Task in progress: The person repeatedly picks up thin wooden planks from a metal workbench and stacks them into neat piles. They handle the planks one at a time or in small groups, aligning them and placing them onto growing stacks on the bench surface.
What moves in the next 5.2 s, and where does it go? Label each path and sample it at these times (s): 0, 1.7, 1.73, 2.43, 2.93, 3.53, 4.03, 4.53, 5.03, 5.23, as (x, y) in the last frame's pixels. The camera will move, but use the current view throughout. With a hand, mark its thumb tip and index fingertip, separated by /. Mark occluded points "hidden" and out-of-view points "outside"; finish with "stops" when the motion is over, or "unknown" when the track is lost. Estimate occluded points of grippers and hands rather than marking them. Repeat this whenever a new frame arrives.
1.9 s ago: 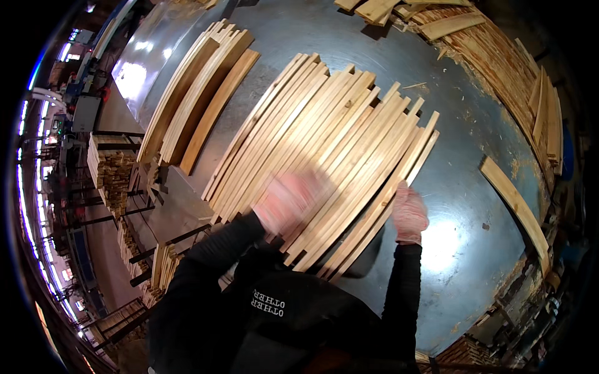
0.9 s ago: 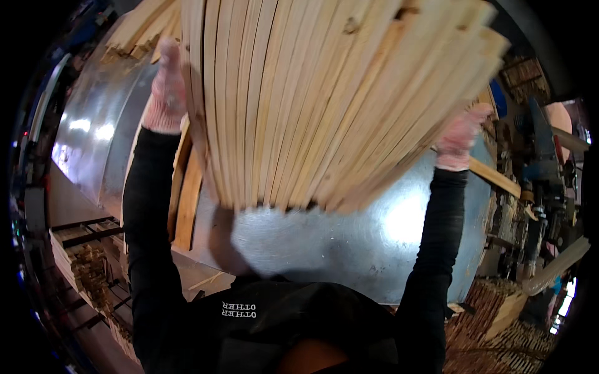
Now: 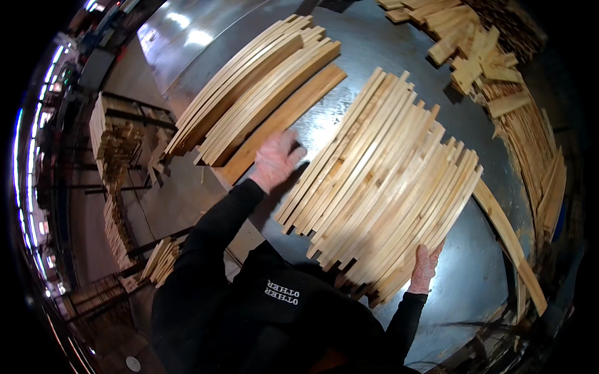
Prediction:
large bundle of wooden planks: (384, 178) (372, 188) (374, 186) (210, 87) stops
knotted wooden plank: hidden hidden hidden hidden (512, 243) (472, 272) (439, 216) (372, 199) stops
orange-toned wooden plank: hidden hidden hidden hidden hidden (497, 223) (497, 223) (415, 185) (405, 204) (417, 186)
wide wooden plank: hidden hidden hidden hidden (491, 244) (443, 250) (395, 235) (395, 235) (395, 235) (400, 224)
pale curved wooden plank: hidden hidden hidden hidden (523, 306) (523, 306) (510, 237) (467, 251) (462, 268) (454, 275)
left hand: (300, 151)/(290, 128) (354, 153)/(324, 122) (363, 158)/(336, 129) (301, 120)/(302, 90) (497, 219)/(513, 195) (439, 279)/(460, 249) (396, 253)/(390, 238) (399, 262)/(390, 224) (372, 265)/(378, 231) (382, 244)/(390, 220)
right hand: (422, 246)/(442, 235) (382, 237)/(413, 210) (382, 238)/(411, 210) (409, 214)/(417, 196) (482, 262)/(485, 275) (468, 258)/(481, 262) (506, 250)/(519, 240) (474, 252)/(473, 241) (454, 260)/(476, 257) (364, 274)/(402, 260)

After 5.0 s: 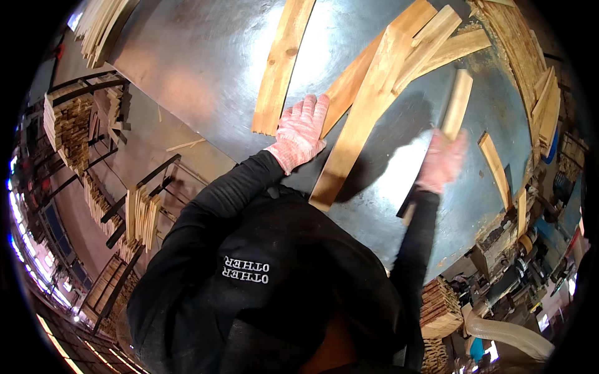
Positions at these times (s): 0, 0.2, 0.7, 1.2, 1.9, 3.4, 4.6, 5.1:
knotted wooden plank: (284, 61) (284, 61) (284, 61) (284, 61) (246, 31) (289, 39) (286, 45) (286, 45)
orange-toned wooden plank: (360, 75) (371, 56) (307, 51) (261, 39) (237, 34) (281, 27) (274, 35) (274, 35)
wide wooden plank: (362, 117) (365, 107) (334, 66) (289, 58) (254, 52) (280, 34) (279, 42) (279, 42)
pale knotted wooden plank: (423, 51) (423, 51) (423, 51) (423, 51) (423, 51) (293, 45) (308, 44) (308, 44)
light wooden plank: (447, 54) (447, 54) (447, 54) (447, 54) (447, 54) (303, 48) (320, 51) (320, 51)
pale curved wooden plank: (444, 140) (434, 146) (434, 146) (434, 146) (434, 146) (440, 141) (365, 49) (365, 49)
pair of curved wooden planks: hidden (506, 183) (506, 183) (506, 183) (506, 183) (506, 183) (510, 195) (482, 184)
left hand: (324, 142)/(321, 96) (330, 113)/(333, 81) (273, 116)/(288, 93) (253, 107)/(240, 77) (233, 101)/(239, 95) (268, 102)/(244, 53) (492, 171)/(505, 159) (457, 177)/(446, 177)
right hand: (432, 132)/(462, 132) (319, 156)/(362, 133) (299, 92)/(310, 76) (257, 88)/(280, 71) (234, 68)/(262, 55) (410, 156)/(436, 168) (455, 187)/(464, 188) (464, 188)/(467, 179)

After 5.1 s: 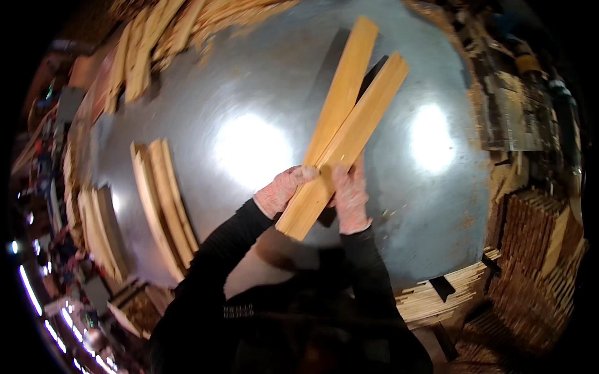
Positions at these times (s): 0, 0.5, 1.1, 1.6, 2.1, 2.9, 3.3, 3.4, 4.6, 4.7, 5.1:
knotted wooden plank: (157, 210) (157, 210) (157, 210) (157, 210) (157, 210) (147, 225) (149, 230) (140, 239) (106, 242) stops
orange-toned wooden plank: (150, 213) (150, 213) (150, 213) (150, 213) (150, 213) (137, 222) (140, 232) (133, 242) (105, 241) stops
wide wooden plank: (153, 212) (153, 212) (153, 212) (153, 212) (153, 212) (142, 226) (145, 233) (137, 242) (105, 242) stops
pale knotted wooden plank: (163, 208) (163, 208) (163, 208) (163, 208) (163, 208) (152, 224) (154, 229) (144, 238) (107, 242) stops
light wooden plank: (168, 204) (168, 204) (168, 204) (168, 204) (168, 204) (154, 223) (156, 229) (146, 237) (106, 244) stops
pale curved wooden plank: (178, 196) (178, 196) (178, 196) (179, 204) (183, 179) (159, 217) (163, 226) (152, 232) (107, 243) stops
pair of curved wooden planks: (344, 131) (266, 177) (144, 216) (113, 192) (94, 123) hidden hidden hidden (93, 112) stops
left hand: (312, 168)/(326, 170) (269, 230)/(276, 221) (177, 275)/(189, 266) (134, 222)/(136, 226) (101, 143)/(101, 146) (153, 229)/(162, 218) (189, 244)/(163, 227) (165, 248)/(159, 228) (122, 259)/(110, 256) (117, 255)/(105, 254) (110, 248)/(107, 248)
right hand: (337, 161)/(348, 141) (270, 196)/(285, 171) (160, 225)/(162, 196) (188, 226)/(196, 205) (195, 223)/(202, 206) (170, 212)/(187, 200) (195, 224)/(202, 216) (190, 229)/(197, 221) (132, 261)/(134, 243) (137, 252)/(138, 238) (153, 242)/(156, 229)

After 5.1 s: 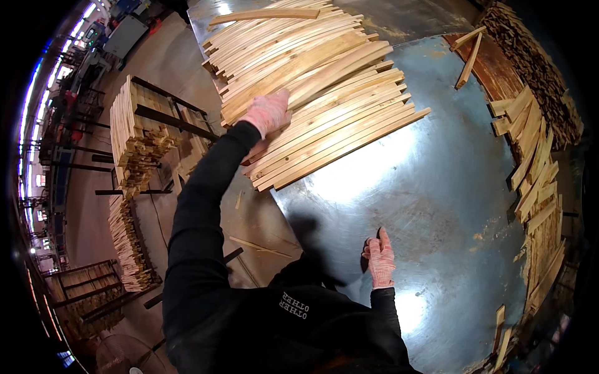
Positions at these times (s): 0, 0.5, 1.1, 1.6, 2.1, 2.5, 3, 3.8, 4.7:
small bunch of wooden planks: hidden hidden hidden (501, 344) (499, 347) (500, 345) (465, 345) (456, 326) (447, 341)
pair of knotted wooden planks: hidden hidden hidden (492, 320) (492, 320) (495, 321) (444, 331) (439, 320) (438, 331)
left hand: (291, 113)/(281, 97) (279, 95)/(271, 84) (278, 109)/(275, 94) (438, 279)/(452, 259) (491, 341)/(510, 337) (495, 324)/(508, 318) (443, 335)/(445, 320) (423, 327)/(421, 326) (395, 318)/(402, 327)
right hand: (373, 240)/(381, 228) (371, 233)/(380, 221) (373, 246)/(384, 232) (440, 332)/(448, 331) (433, 363)/(440, 362) (436, 362)/(443, 361) (430, 344)/(438, 343) (425, 348)/(416, 333) (419, 335)/(418, 326)

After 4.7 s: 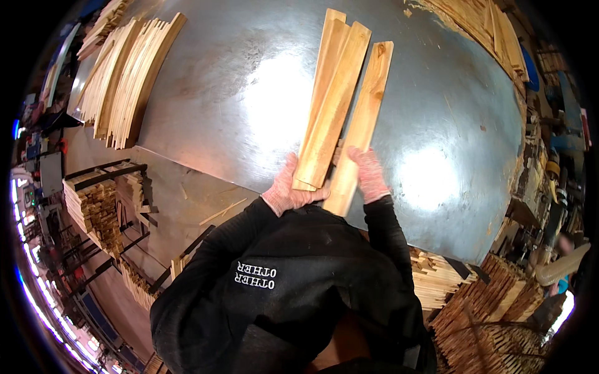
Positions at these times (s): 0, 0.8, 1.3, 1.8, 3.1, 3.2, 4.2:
small bunch of wooden planks: (329, 105) outside outside outside stops
pair of knotted wooden planks: (362, 126) (317, 75) (312, 48) (282, 13) (243, 20) (243, 20) hidden
curved wooden plank: hidden hidden hidden hidden (493, 82) (493, 82) (333, 81)
reddish wooden plank: hidden hidden hidden hidden (496, 81) (496, 81) (464, 120)
left hand: (290, 151)/(322, 159) (220, 39)/(211, 47) outside (274, 72)/(289, 77) (344, 46)/(339, 20) (380, 51)/(378, 21) (300, 160)/(284, 143)
right hand: (347, 151)/(342, 144) (320, 114)/(340, 98) (299, 115)/(330, 99) (303, 70)/(298, 69) (436, 144)/(448, 143) (443, 144)/(455, 144) (439, 133)/(434, 128)

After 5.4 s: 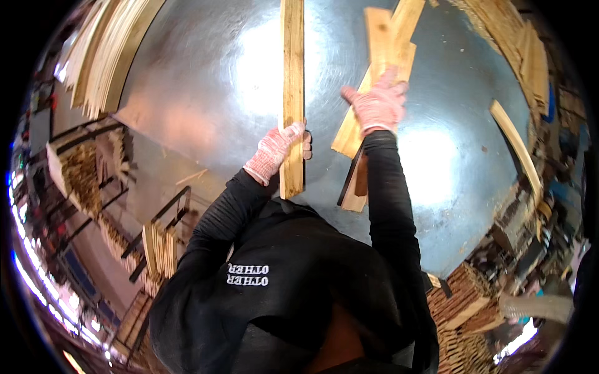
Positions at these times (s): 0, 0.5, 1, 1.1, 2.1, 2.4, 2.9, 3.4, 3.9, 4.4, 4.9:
curved wooden plank: (293, 98) (270, 76) (287, 73) (284, 73) (204, 42) (199, 64) stops
reddish wooden plank: (367, 122) (287, 183) (287, 183) (287, 183) (287, 183) (287, 183) (356, 90) (305, 72) (273, 74) (350, 92) (362, 88)
streaked wooden plank: (384, 70) (331, 83) (312, 82) (312, 82) (210, 44) (205, 65) stops
orange streaked wooden plank: (374, 103) (374, 103) (352, 92) (354, 96) (307, 60) (329, 72) (353, 106) (321, 64) (265, 43) (342, 53) (349, 70)
loose bunch of curved planks: hidden hidden hidden hidden (407, 2) (407, 2) outside (454, 67) (406, 59) (421, 108) (404, 101)
left hand: (302, 125)/(309, 128) (286, 99)/(299, 109) (306, 94)/(313, 94) (299, 94)/(305, 93) (203, 110)/(194, 99) (242, 110)/(234, 91) (316, 161)/(301, 127) (274, 134)/(269, 104) (272, 160)/(273, 138) (332, 145)/(332, 121) (344, 130)/(324, 106)
right hand: (361, 90)/(400, 76) (349, 117)/(339, 103) (325, 122)/(328, 108) (331, 116)/(335, 100) (271, 112)/(304, 78) (298, 114)/(332, 91) (420, 42)/(444, 29) (464, 106)/(481, 77) (427, 88)/(424, 55) (412, 115)/(415, 96) (403, 98)/(381, 97)

